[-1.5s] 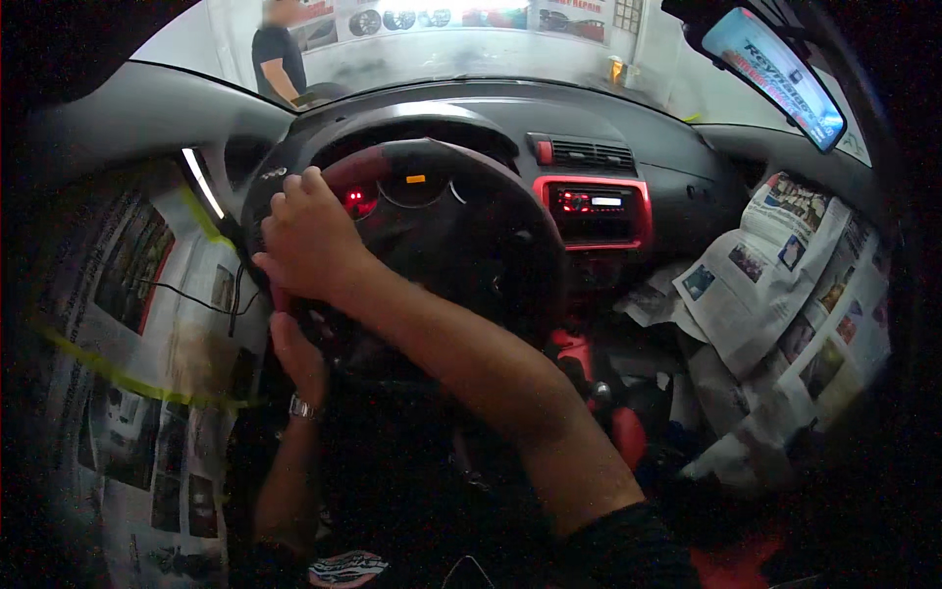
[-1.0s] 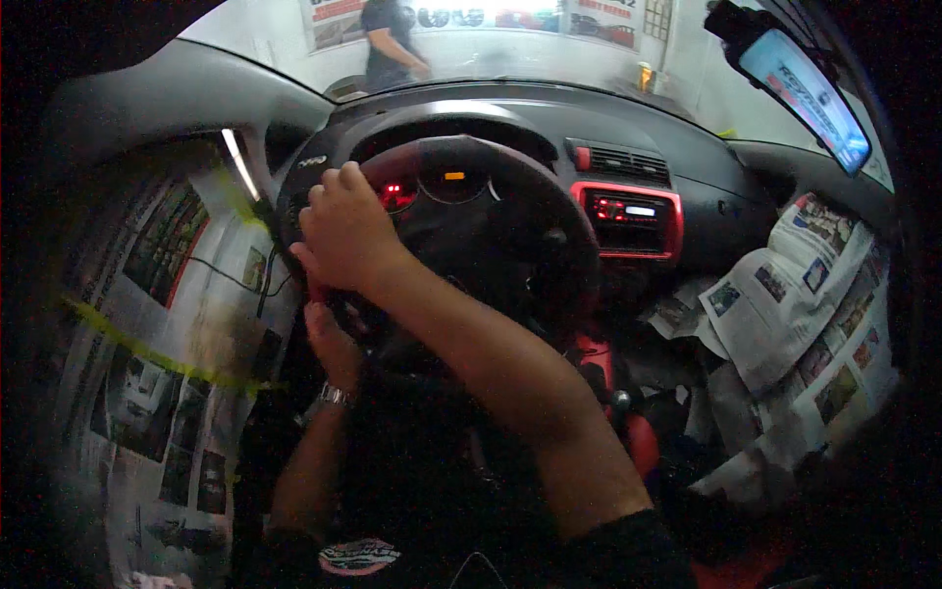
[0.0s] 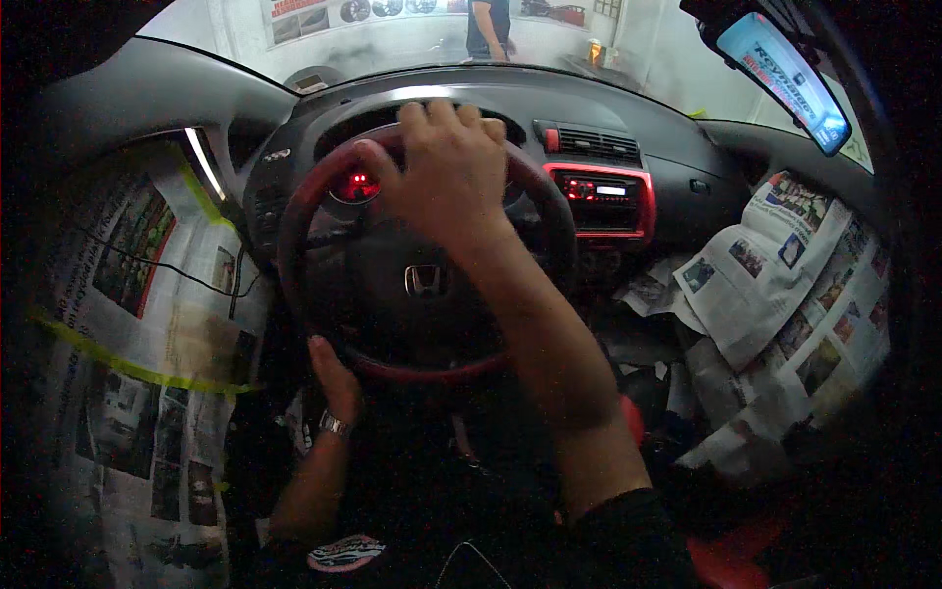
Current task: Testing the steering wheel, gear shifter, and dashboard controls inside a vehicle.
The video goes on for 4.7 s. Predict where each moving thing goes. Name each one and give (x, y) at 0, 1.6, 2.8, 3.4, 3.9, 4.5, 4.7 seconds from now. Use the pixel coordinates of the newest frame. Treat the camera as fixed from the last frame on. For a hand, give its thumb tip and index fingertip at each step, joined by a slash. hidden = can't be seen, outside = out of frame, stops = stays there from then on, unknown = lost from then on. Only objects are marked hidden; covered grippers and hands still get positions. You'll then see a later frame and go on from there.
left hand: (316, 341)/(315, 332) (334, 346)/(321, 334) (537, 346)/(558, 342) (362, 280)/(345, 246) (413, 130)/(389, 140) (583, 251)/(572, 242) (581, 270)/(575, 267)
right hand: (362, 150)/(412, 128) (504, 164)/(533, 160) (492, 136)/(501, 124) (562, 278)/(562, 264) (516, 339)/(526, 327) (469, 380)/(453, 395) (553, 310)/(528, 331)

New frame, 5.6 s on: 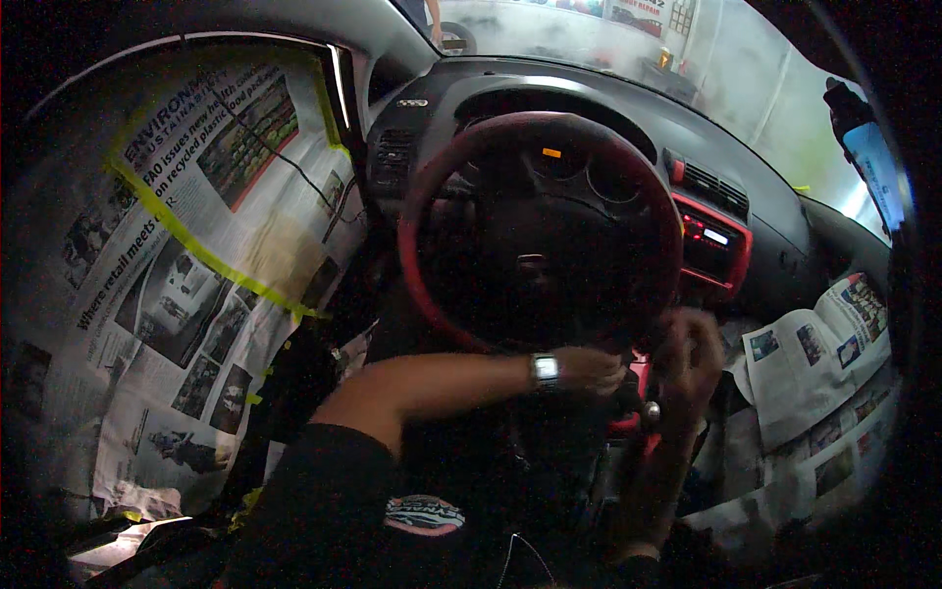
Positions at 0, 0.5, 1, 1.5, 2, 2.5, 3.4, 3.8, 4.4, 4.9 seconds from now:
left hand: (591, 395)/(604, 395) (475, 184)/(475, 140) (526, 117)/(510, 114) (676, 183)/(645, 177) (592, 123)/(550, 122) (413, 219)/(410, 214) (534, 382)/(521, 384) (680, 276)/(664, 249) (625, 157)/(604, 137) (555, 145)/(530, 121)
right hand: (669, 327)/(669, 315) (551, 365)/(557, 350) (616, 337)/(643, 330) (523, 371)/(518, 373) (572, 365)/(586, 354) (629, 332)/(622, 322) (567, 120)/(591, 129) (474, 125)/(505, 124) (416, 168)/(440, 150) (406, 221)/(406, 192)

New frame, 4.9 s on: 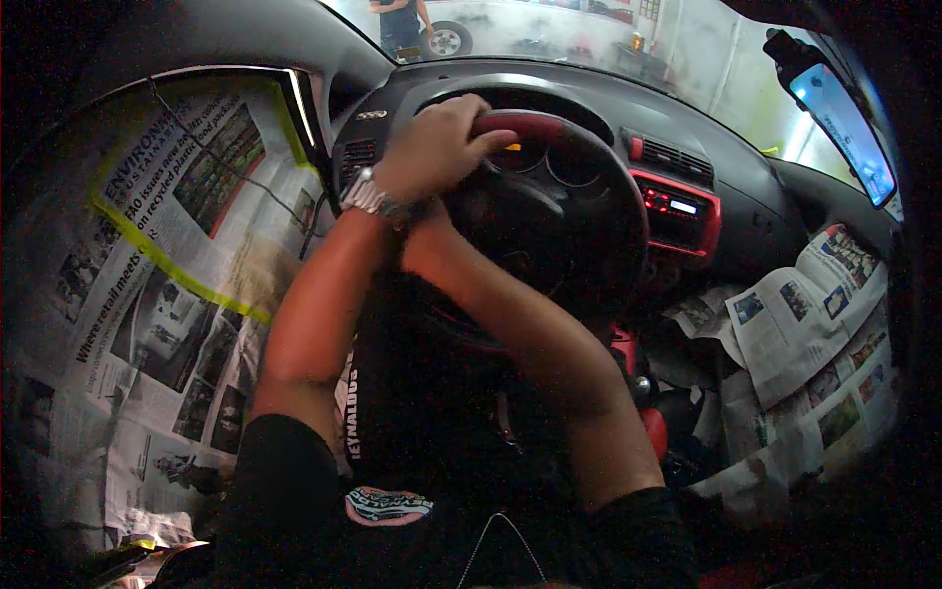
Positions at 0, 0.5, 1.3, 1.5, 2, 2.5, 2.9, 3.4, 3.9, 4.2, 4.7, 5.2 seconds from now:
red and black steering wheel: (509, 239) (511, 231) (496, 223) (496, 224) (495, 225) (508, 230) (515, 227) (505, 233) (507, 236) (506, 235) (503, 230) (513, 230)
gear shifter with silver knob: (642, 386) (642, 386) (637, 375) (637, 352) (616, 330) (621, 334) (627, 339) stops
left hand: (507, 138)/(483, 119) (448, 329)/(436, 317) (381, 215)/(380, 225) (380, 212)/(380, 223) (399, 276)/(406, 279) (544, 354)/(538, 358) (625, 167)/(595, 128) (442, 315)/(437, 310) (482, 350)/(476, 373) (467, 345)/(474, 366) (387, 268)/(386, 262) (658, 242)/(647, 235)
right hand: (378, 229)/(375, 202) (630, 276)/(647, 255) (638, 355)/(640, 359) (635, 332)/(628, 344) (614, 306)/(612, 322) (622, 221)/(636, 211) (339, 232)/(343, 206) (530, 149)/(557, 130) (393, 150)/(431, 131) (410, 140)/(451, 124) (596, 170)/(616, 175) (541, 338)/(531, 339)

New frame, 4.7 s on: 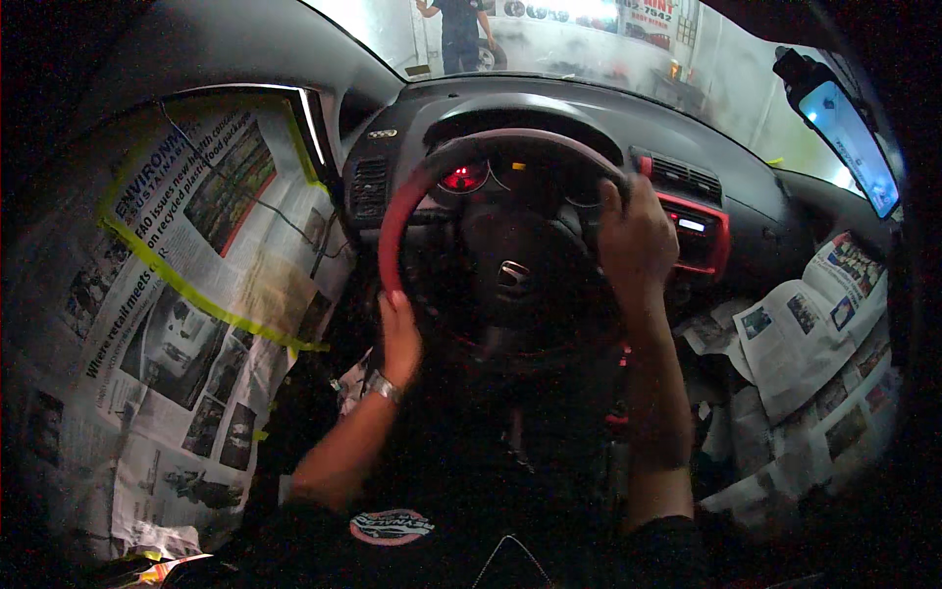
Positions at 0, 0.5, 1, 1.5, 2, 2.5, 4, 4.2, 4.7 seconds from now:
left hand: (400, 291)/(399, 285) (670, 261)/(658, 255) (537, 396)/(562, 382) (462, 170)/(451, 130) (502, 128)/(468, 145) (493, 120)/(469, 144) (653, 329)/(652, 318) (620, 378)/(628, 370) (532, 401)/(561, 383)
right hand: (607, 192)/(626, 196) (555, 363)/(544, 364) (639, 275)/(636, 268) (632, 304)/(647, 284) (631, 293)/(645, 279) (627, 296)/(641, 283) (564, 391)/(552, 376) (651, 272)/(644, 250) (616, 324)/(629, 310)

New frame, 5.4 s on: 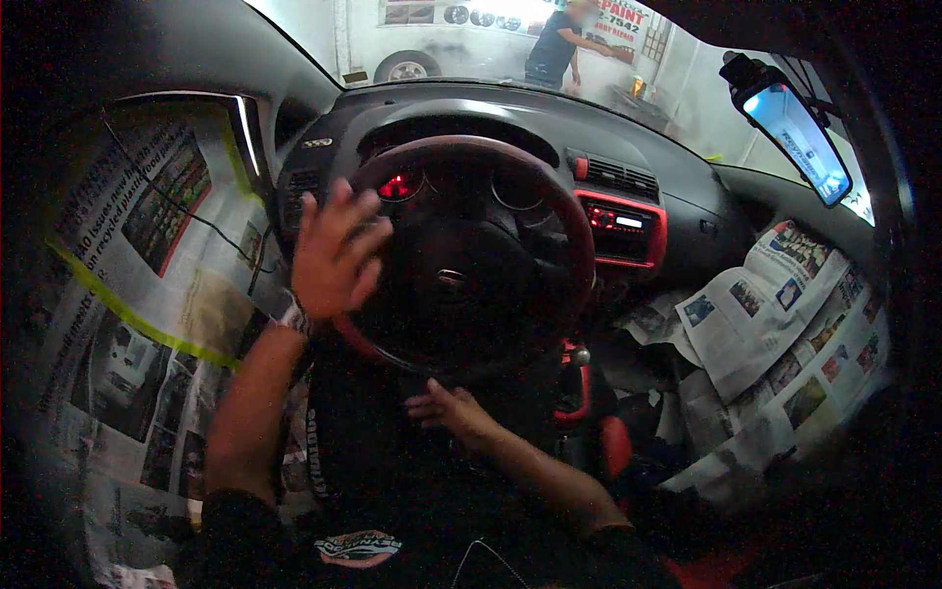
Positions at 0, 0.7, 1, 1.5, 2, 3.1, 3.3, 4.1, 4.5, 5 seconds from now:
left hand: (376, 259)/(387, 221) (398, 152)/(395, 110) (395, 153)/(392, 109) (426, 151)/(408, 133) (347, 329)/(346, 315) (482, 404)/(478, 405) (482, 403)/(464, 400) (367, 219)/(338, 205) (362, 223)/(338, 204) (362, 226)/(336, 206)
right hand: (430, 381)/(417, 393) (472, 366)/(465, 370) (470, 368)/(464, 371) (460, 370)/(449, 377) (584, 256)/(574, 257) (417, 135)/(454, 148) (339, 176)/(378, 171) (362, 364)/(364, 361) (382, 395)/(380, 389) (377, 405)/(374, 392)

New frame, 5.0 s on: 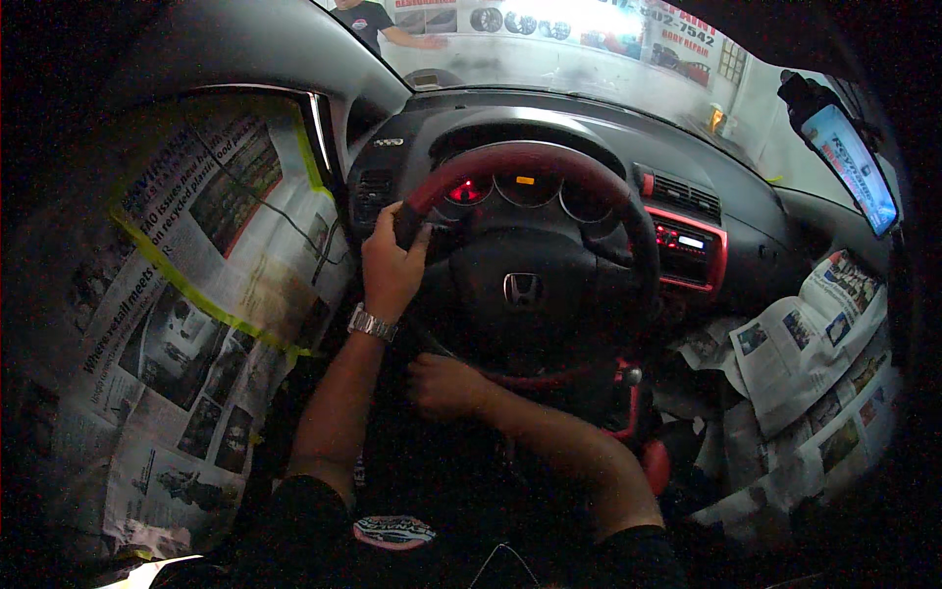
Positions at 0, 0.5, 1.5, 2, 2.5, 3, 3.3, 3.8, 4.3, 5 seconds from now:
left hand: (428, 226)/(403, 204) (416, 270)/(392, 261) (407, 272)/(400, 268) (531, 426)/(528, 417) (512, 431)/(524, 405) (512, 423)/(522, 407) (511, 432)/(520, 409) (510, 433)/(519, 410) (511, 433)/(518, 412) (510, 436)/(512, 424)
right hand: (423, 404)/(422, 391) (448, 406)/(441, 393) (521, 372)/(524, 354) (380, 231)/(400, 206) (397, 338)/(399, 324) (392, 335)/(394, 322) (393, 332)/(395, 318) (391, 333)/(393, 318) (390, 328)/(388, 308) (382, 308)/(382, 286)

